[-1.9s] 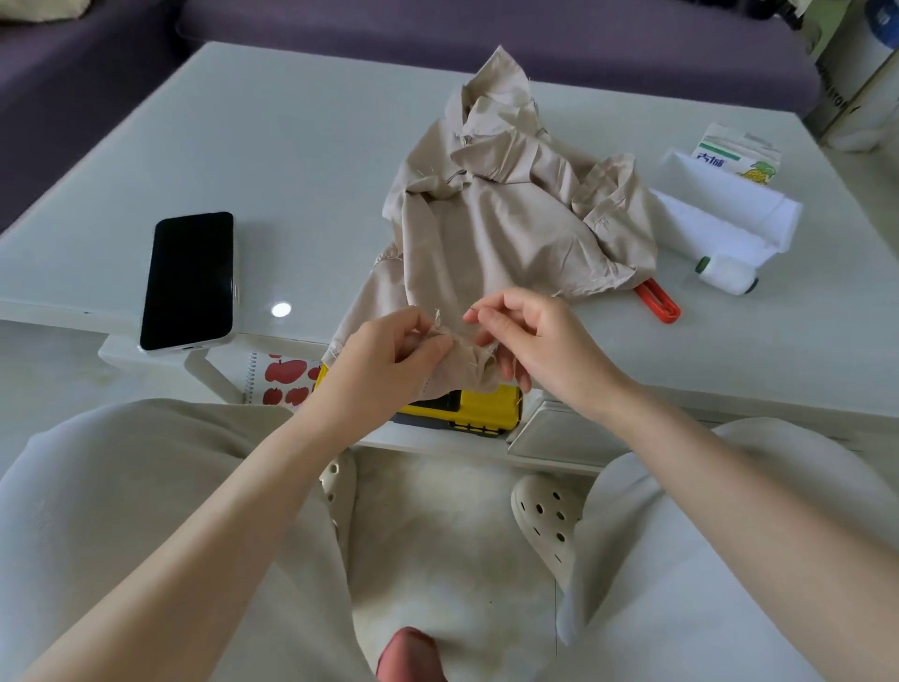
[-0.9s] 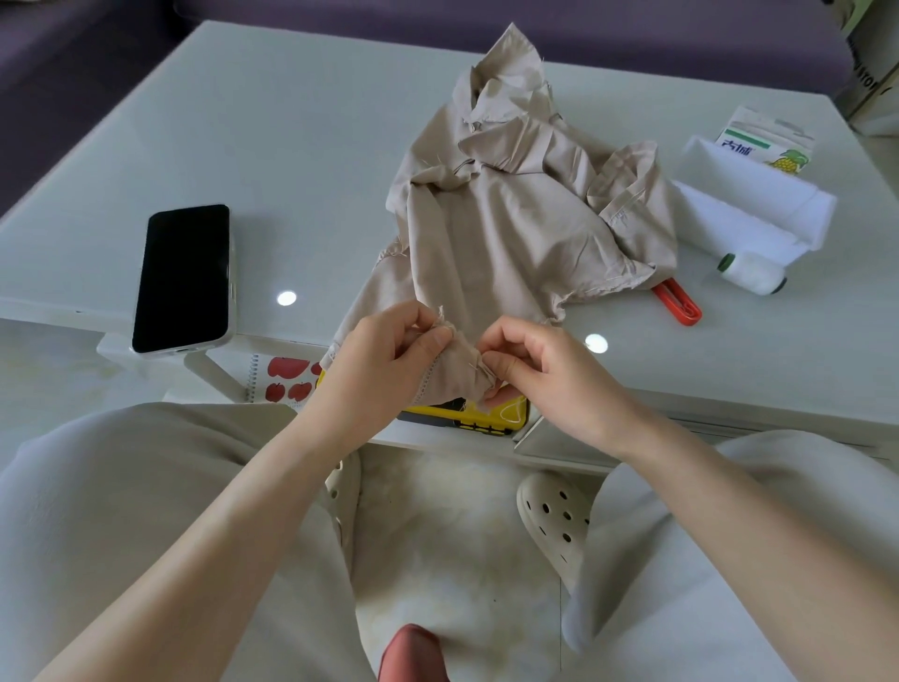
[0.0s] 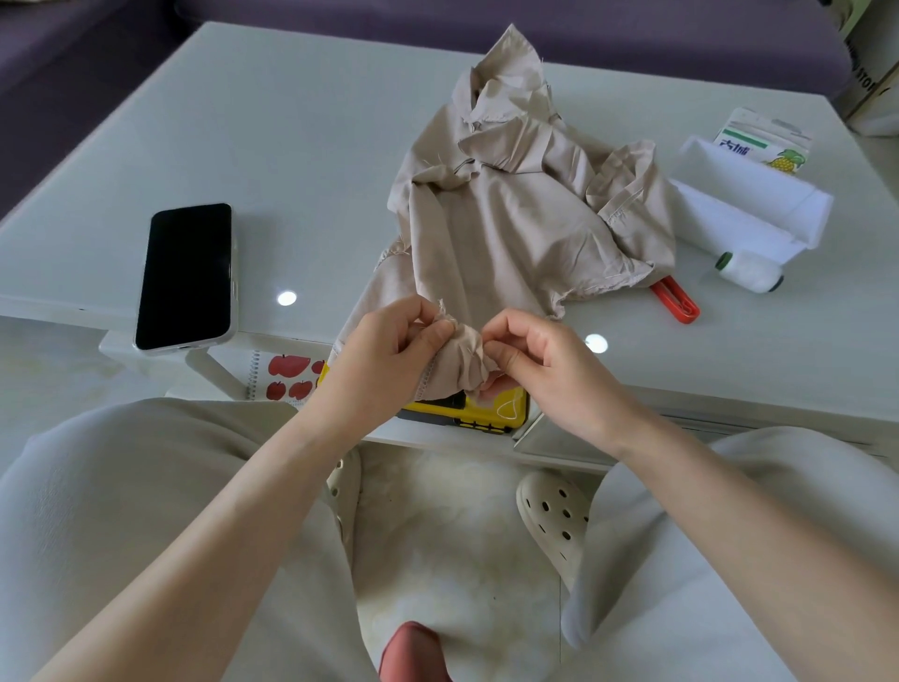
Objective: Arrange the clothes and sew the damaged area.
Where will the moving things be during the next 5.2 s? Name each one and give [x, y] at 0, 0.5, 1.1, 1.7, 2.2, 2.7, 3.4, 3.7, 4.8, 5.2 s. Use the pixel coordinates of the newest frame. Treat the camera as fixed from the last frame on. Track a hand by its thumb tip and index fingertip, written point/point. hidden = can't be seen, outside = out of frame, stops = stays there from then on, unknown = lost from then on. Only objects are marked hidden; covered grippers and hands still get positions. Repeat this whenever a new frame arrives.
sewing needle with white thread: [480, 345] hidden hidden hidden hidden hidden [464, 334] [466, 336] [503, 459] [494, 355]
left hand: [447, 318]/[445, 344] [457, 327]/[456, 355] [464, 325]/[466, 345] [458, 330]/[467, 351] [457, 319]/[464, 345] [452, 319]/[460, 349] [458, 332]/[465, 346] [464, 335]/[467, 358] [444, 323]/[442, 340] [450, 324]/[456, 337]
right hand: [481, 345]/[474, 359] [470, 347]/[465, 365] [471, 335]/[467, 357] [472, 344]/[468, 340] [471, 333]/[467, 324] [496, 317]/[478, 305] [468, 336]/[467, 331] [465, 341]/[466, 335] [514, 440]/[503, 449] [502, 346]/[484, 363]

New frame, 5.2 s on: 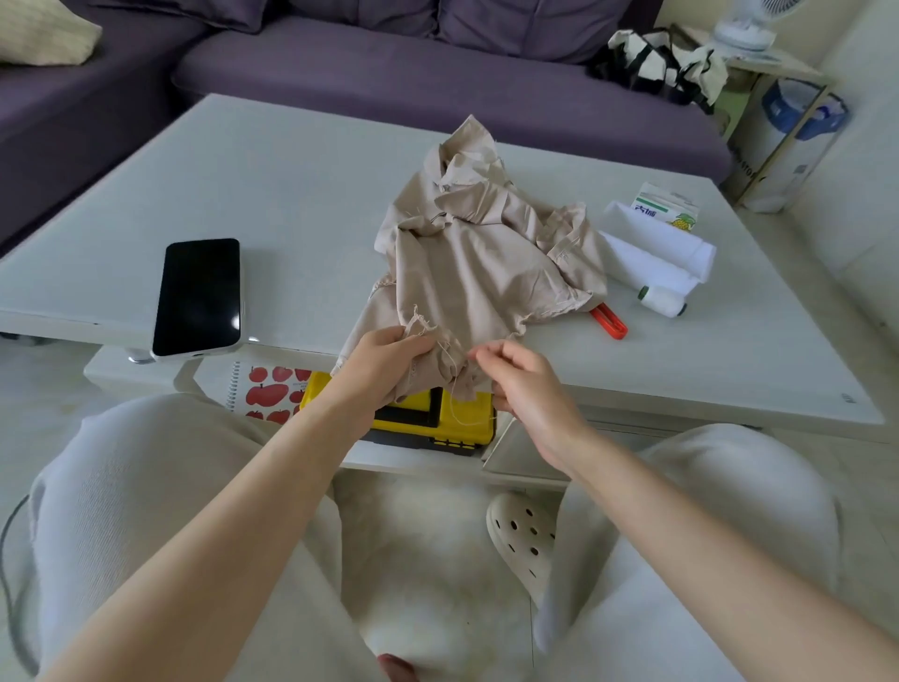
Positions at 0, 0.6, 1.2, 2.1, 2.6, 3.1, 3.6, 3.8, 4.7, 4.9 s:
sewing needle with white thread: [471, 354] [512, 363] [509, 346] [448, 313] [450, 316] [455, 313] [469, 308] [464, 325] [450, 335] [449, 336]
left hand: [434, 333]/[438, 345] [420, 325]/[421, 340] [434, 333]/[439, 349] [429, 326]/[449, 350] [438, 326]/[445, 363] [440, 313]/[456, 345] [450, 329]/[457, 366] [457, 323]/[432, 360] [423, 306]/[430, 326] [428, 306]/[440, 318]
right hand: [477, 348]/[463, 361] [514, 356]/[508, 381] [533, 340]/[502, 348] [445, 309]/[444, 323] [446, 312]/[446, 323] [451, 308]/[462, 326] [448, 318]/[466, 336] [448, 318]/[463, 338] [462, 339]/[457, 342] [461, 340]/[459, 346]

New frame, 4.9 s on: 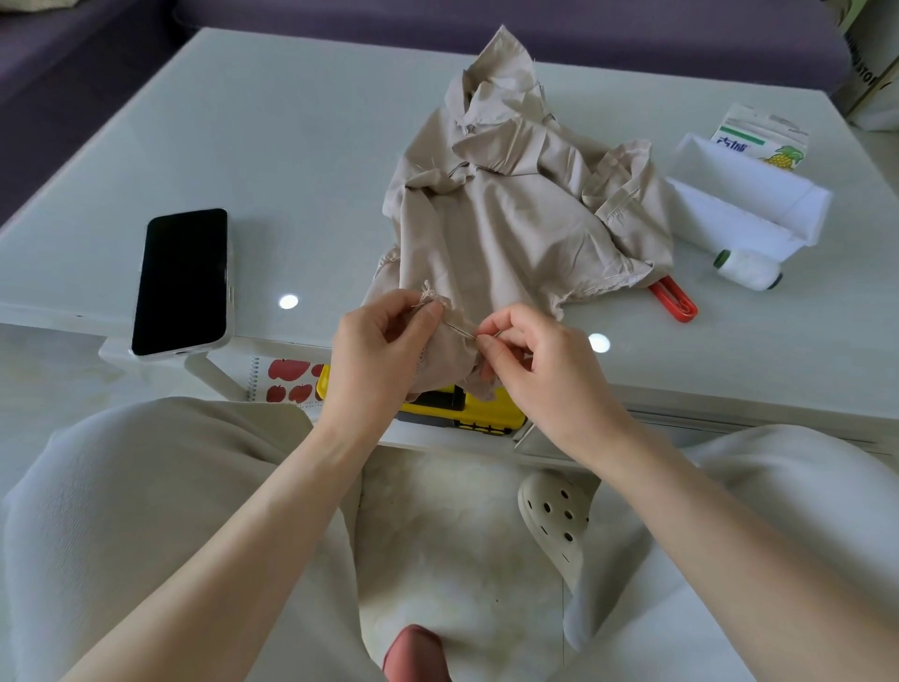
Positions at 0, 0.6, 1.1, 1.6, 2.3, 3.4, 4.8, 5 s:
sewing needle with white thread: [464, 330] [466, 342] [465, 334] [463, 296] [510, 322] [579, 381] [538, 337] [506, 319]
left hand: [436, 294]/[450, 311] [453, 315]/[464, 318] [450, 318]/[470, 310] [461, 319]/[472, 321] [494, 364]/[504, 369] [490, 401]/[494, 406] [475, 353]/[481, 353] [463, 332]/[473, 340]
right hand: [479, 335]/[476, 342] [472, 342]/[473, 350] [467, 345]/[454, 324] [460, 354]/[455, 350] [512, 297]/[496, 311] [537, 413]/[548, 417] [551, 332]/[552, 337] [538, 308]/[511, 317]

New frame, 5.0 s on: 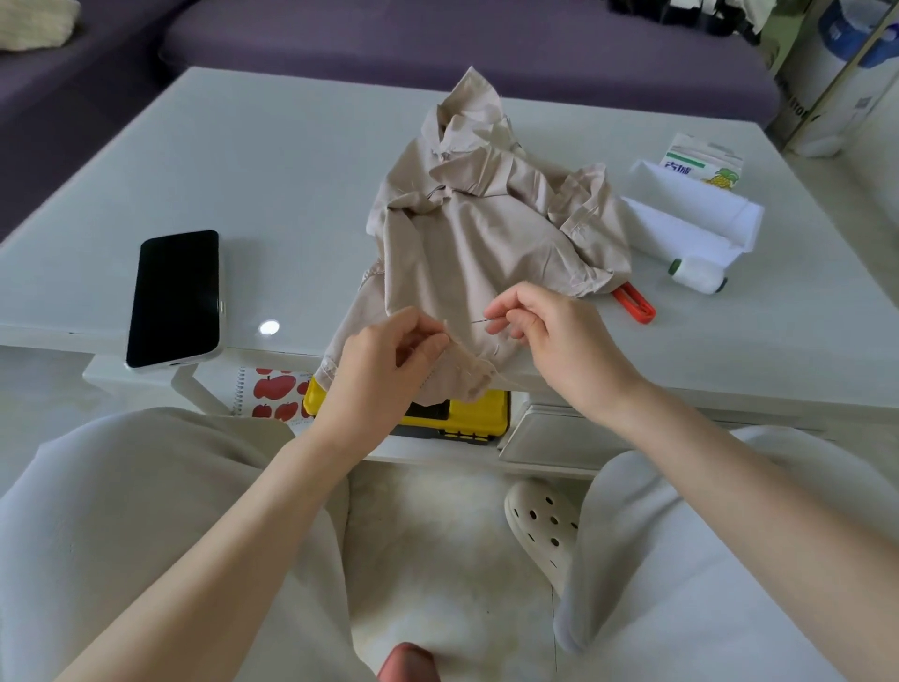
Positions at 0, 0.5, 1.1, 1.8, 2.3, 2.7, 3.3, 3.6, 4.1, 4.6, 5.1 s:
sewing needle with white thread: [483, 321] [473, 343] [470, 341] [465, 330] [439, 326] [444, 325] [437, 324] [447, 335] [497, 318] [557, 277] [547, 276]
left hand: [444, 333]/[454, 339] [434, 324]/[434, 334] [435, 317]/[434, 334] [438, 308]/[438, 354] [449, 324]/[457, 337] [447, 318]/[459, 344] [440, 325]/[444, 352] [447, 331]/[439, 362] [468, 350]/[480, 351] [464, 334]/[464, 366] [462, 348]/[460, 372]
right hand: [511, 310]/[487, 318] [476, 333]/[467, 341] [475, 333]/[464, 347] [464, 334]/[448, 350] [458, 338]/[450, 345] [465, 336]/[455, 337] [449, 340]/[436, 327] [454, 333]/[456, 332] [508, 289]/[509, 293] [550, 289]/[555, 275] [555, 289]/[542, 281]

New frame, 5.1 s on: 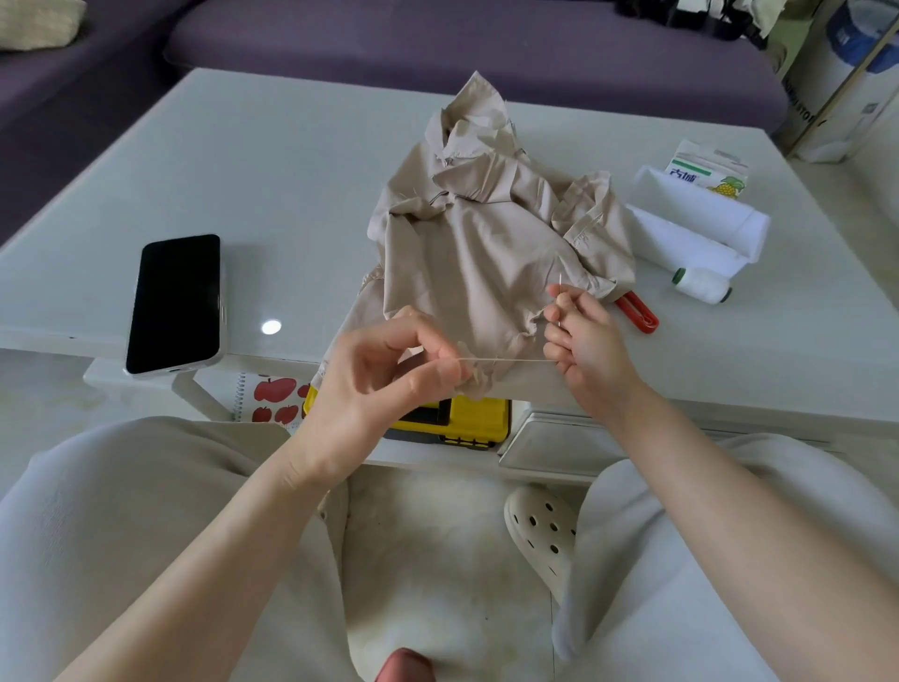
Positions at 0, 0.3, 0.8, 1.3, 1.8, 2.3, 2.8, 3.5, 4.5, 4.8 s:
sewing needle with white thread: [551, 285] [549, 281] [489, 333] [473, 372] [501, 335] [503, 337] [524, 317] [491, 330] stops
left hand: [465, 365]/[462, 390] [466, 348]/[473, 363] [481, 348]/[482, 355] [446, 310]/[444, 323] [458, 361]/[468, 362] [460, 320]/[447, 331] [438, 336]/[434, 322] [464, 337]/[464, 346] [474, 343]/[482, 341] [459, 333]/[466, 342]
right hand: [559, 298]/[546, 291] [554, 299]/[537, 301] [460, 362]/[461, 369] [440, 389]/[440, 379] [478, 339]/[479, 341] [477, 352]/[474, 354] [489, 340]/[496, 314] [475, 338]/[477, 340] [477, 337]/[472, 342] [481, 324]/[473, 335]

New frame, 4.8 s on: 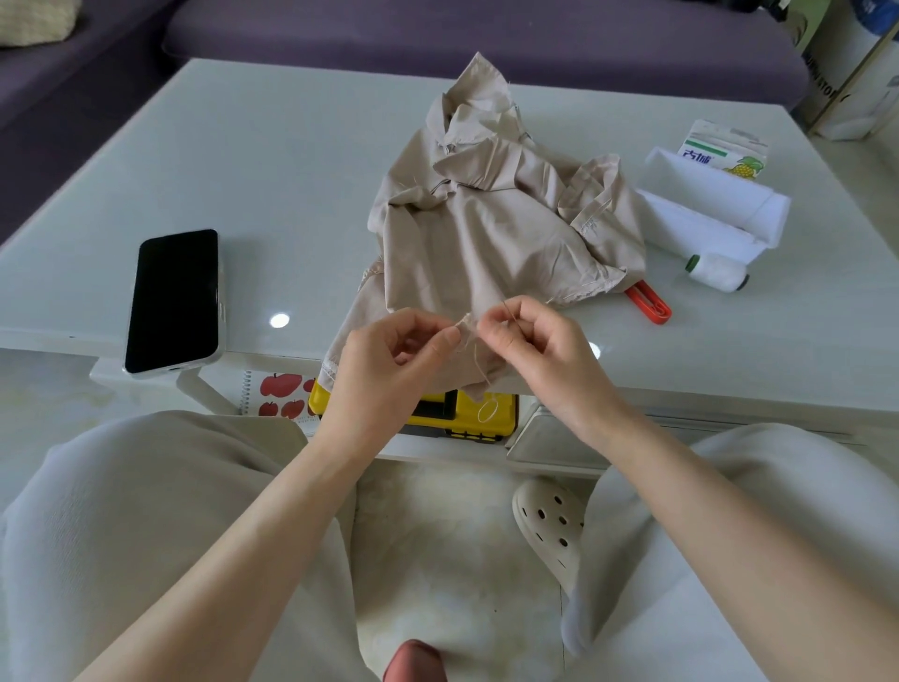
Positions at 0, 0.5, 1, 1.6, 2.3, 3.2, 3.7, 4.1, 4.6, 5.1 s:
sewing needle with white thread: [494, 322] [466, 336] [465, 336] [473, 340] [466, 340] [500, 319] [553, 271] [596, 352] [595, 314] [604, 300]
left hand: [460, 328]/[467, 337] [430, 309]/[439, 320] [436, 324]/[446, 325] [458, 339]/[467, 346] [447, 328]/[461, 332] [456, 349]/[467, 356] [446, 346]/[457, 359] [435, 342]/[447, 350] [439, 343]/[451, 352] [440, 335]/[448, 348]
right hand: [482, 318]/[475, 330] [474, 341]/[479, 348] [474, 343]/[481, 351] [470, 343]/[474, 347] [460, 348]/[452, 356] [509, 299]/[500, 308] [546, 290]/[532, 305] [498, 371]/[489, 388] [555, 326]/[611, 338] [573, 323]/[596, 334]

